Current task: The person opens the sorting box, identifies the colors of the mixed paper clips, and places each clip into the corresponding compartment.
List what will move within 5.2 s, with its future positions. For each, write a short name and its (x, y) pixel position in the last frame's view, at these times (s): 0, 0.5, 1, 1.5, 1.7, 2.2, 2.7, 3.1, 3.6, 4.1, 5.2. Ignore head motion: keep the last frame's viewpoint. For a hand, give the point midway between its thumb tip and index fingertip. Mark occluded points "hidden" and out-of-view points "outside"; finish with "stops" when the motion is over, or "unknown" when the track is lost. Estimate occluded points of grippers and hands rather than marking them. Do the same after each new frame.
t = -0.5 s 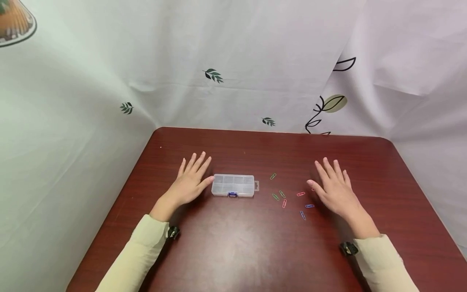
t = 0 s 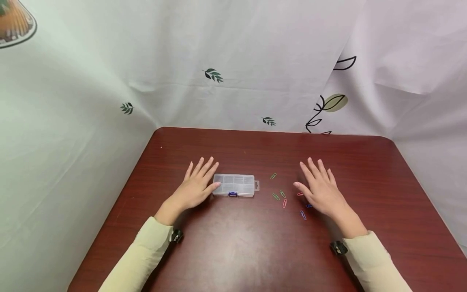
clear plastic sorting box with blue latch: (234, 186) (234, 186) (234, 186) (234, 186) (234, 186) (234, 186) (235, 184) (234, 183) (233, 181) (232, 178) (229, 178)

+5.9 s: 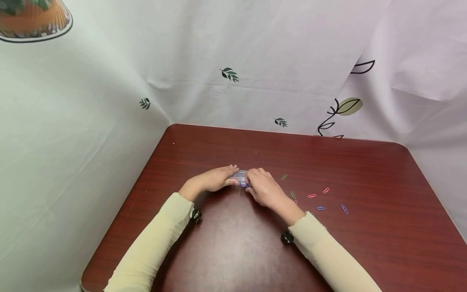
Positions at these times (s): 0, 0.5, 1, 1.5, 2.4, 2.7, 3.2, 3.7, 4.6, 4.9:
right hand: (245, 188) (251, 187) (253, 187) (253, 187) (254, 187) (254, 186) (253, 182) (254, 177) (256, 168) (256, 166)

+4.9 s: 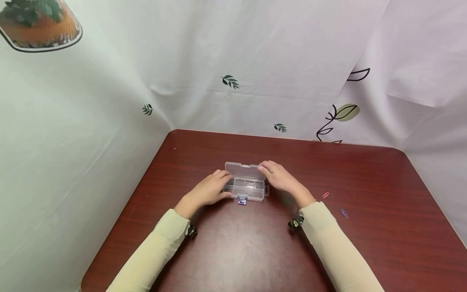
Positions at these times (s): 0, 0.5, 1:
right hand: (256, 169) (261, 164) (267, 163)

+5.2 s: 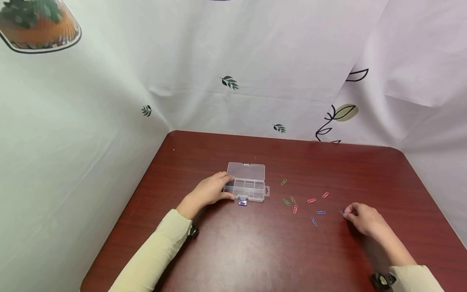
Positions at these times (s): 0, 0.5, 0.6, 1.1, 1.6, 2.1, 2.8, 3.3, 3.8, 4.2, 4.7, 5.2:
blue paper clip: (342, 213) (342, 210) (341, 208) (332, 204) (317, 200) (300, 196) (284, 192) (272, 193) (263, 192) (260, 192) stops
right hand: (347, 217) (347, 214) (345, 212) (334, 209) (319, 205) (302, 200) (284, 197) (272, 195) (263, 193) (260, 193) (260, 192) (274, 191)

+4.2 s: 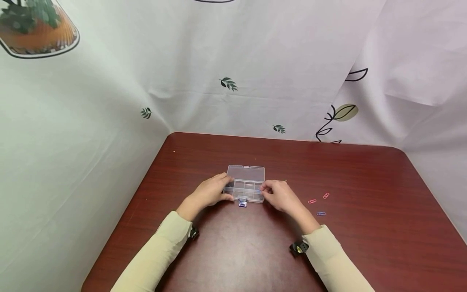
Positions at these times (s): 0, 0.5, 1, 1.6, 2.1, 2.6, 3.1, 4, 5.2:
blue paper clip: (321, 213) (321, 213) (321, 213) (321, 213) (321, 213) (321, 213) (321, 213) (321, 214) (309, 205)
right hand: (260, 194) (260, 193) (274, 192) (294, 196) (309, 207) (320, 213) (322, 216) (323, 218) (310, 208)

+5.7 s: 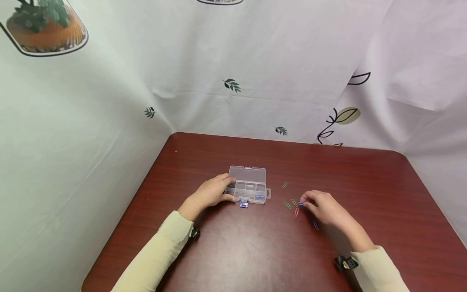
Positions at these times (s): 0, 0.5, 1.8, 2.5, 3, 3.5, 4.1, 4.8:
blue paper clip: (302, 204) (292, 202) (269, 195) (262, 194) stops
right hand: (302, 205) (291, 203) (268, 196) (261, 196) (261, 196) (279, 196) (298, 202) (311, 217)

